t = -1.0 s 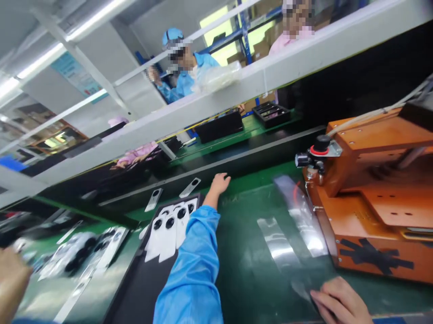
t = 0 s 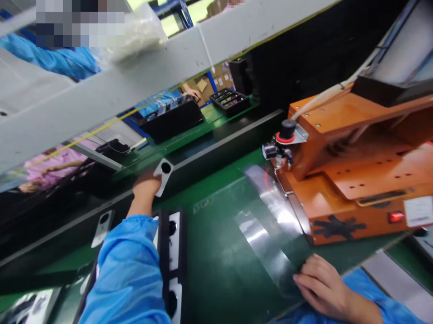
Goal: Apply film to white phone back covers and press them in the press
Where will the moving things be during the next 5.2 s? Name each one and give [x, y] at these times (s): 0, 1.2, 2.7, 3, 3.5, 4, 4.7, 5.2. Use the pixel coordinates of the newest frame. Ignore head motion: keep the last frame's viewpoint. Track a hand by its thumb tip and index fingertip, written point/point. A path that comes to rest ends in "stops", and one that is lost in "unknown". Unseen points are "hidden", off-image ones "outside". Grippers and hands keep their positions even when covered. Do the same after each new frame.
white phone back cover: [162, 176] [262, 280] [263, 282] [262, 282] [412, 301] outside [364, 185] [381, 197]
white phone back cover: hidden [373, 196] [373, 196] [373, 196] [377, 187] [382, 179] [352, 295] [342, 260]
left hand: [167, 174]/[162, 171] [287, 314]/[267, 289] [287, 313]/[267, 291] [284, 320]/[268, 294] [316, 256]/[304, 235] [401, 178]/[377, 174] [349, 307]/[354, 319] [346, 275]/[344, 280]
right hand: [305, 278]/[296, 279] [248, 255]/[250, 260] [250, 258]/[251, 253] [279, 294]/[263, 282] outside outside [367, 197]/[359, 187] outside

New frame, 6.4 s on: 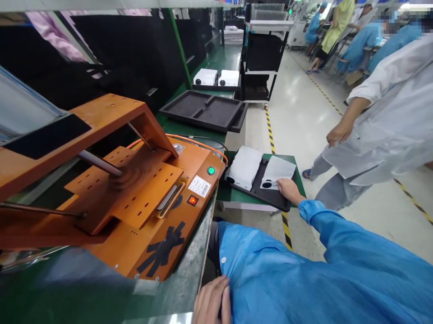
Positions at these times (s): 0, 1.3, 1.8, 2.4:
left hand: [226, 290]/[229, 280] outside outside outside
right hand: [278, 186]/[277, 184] [218, 168]/[219, 159] outside outside

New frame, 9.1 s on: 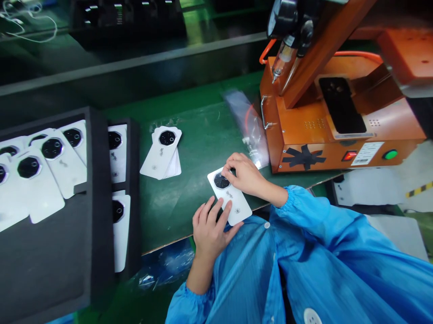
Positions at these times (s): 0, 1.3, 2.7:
white phone back cover: [352, 134] [352, 134] [289, 216]
white phone back cover: [229, 195] [316, 197] [345, 119]
left hand: [238, 221]/[231, 204] [290, 194]/[288, 168] [285, 220]/[283, 229]
right hand: [224, 172]/[225, 176] [358, 231]/[337, 215] [357, 126]/[343, 124]

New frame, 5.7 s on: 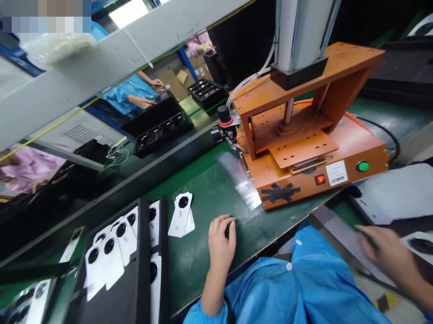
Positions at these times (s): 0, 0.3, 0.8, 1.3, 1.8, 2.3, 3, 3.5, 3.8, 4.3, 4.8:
white phone back cover: [180, 214] [180, 214] [180, 214] [180, 214] [180, 214] [180, 214] [180, 214] [180, 214] [178, 209] [216, 242] [233, 242]
clear plastic film sheet: [245, 187] [246, 189] [239, 212] [230, 215] [227, 210] [228, 209] [227, 209] [235, 211] [235, 211] [235, 211] hidden
left hand: [234, 225]/[237, 221] [253, 192]/[247, 181] [242, 220]/[238, 204] [217, 229]/[219, 222] [231, 228]/[230, 222] [232, 229]/[230, 222] [235, 233]/[231, 219] [196, 207]/[194, 200] [184, 211]/[172, 213] [202, 235]/[198, 225] [245, 275]/[232, 253]
right hand: [359, 238]/[355, 230] [265, 237]/[258, 236] [265, 234]/[259, 232] [262, 234]/[256, 232] [230, 225]/[230, 222] [231, 224]/[233, 222] [237, 231]/[239, 230] [257, 231]/[254, 231] [257, 233]/[256, 233] [247, 228]/[249, 233] [230, 213]/[232, 216]

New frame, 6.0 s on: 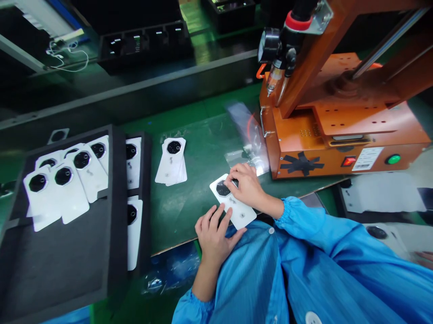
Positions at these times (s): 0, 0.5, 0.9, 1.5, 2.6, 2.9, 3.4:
white phone back cover: [348, 138] [348, 138] [348, 138] [348, 138] [348, 138] [348, 138] [357, 128]
white phone back cover: [233, 201] [233, 201] [233, 201] [233, 201] [312, 209] outside outside
left hand: [242, 226]/[231, 210] [242, 226]/[231, 210] [243, 226]/[232, 209] [242, 226]/[231, 210] [258, 204]/[274, 191] [338, 125]/[313, 123] [347, 122]/[329, 121]
right hand: [226, 181]/[229, 184] [227, 181]/[229, 184] [226, 186]/[228, 190] [227, 182]/[229, 185] [318, 225]/[301, 218] [432, 229]/outside [425, 185]/[420, 173]

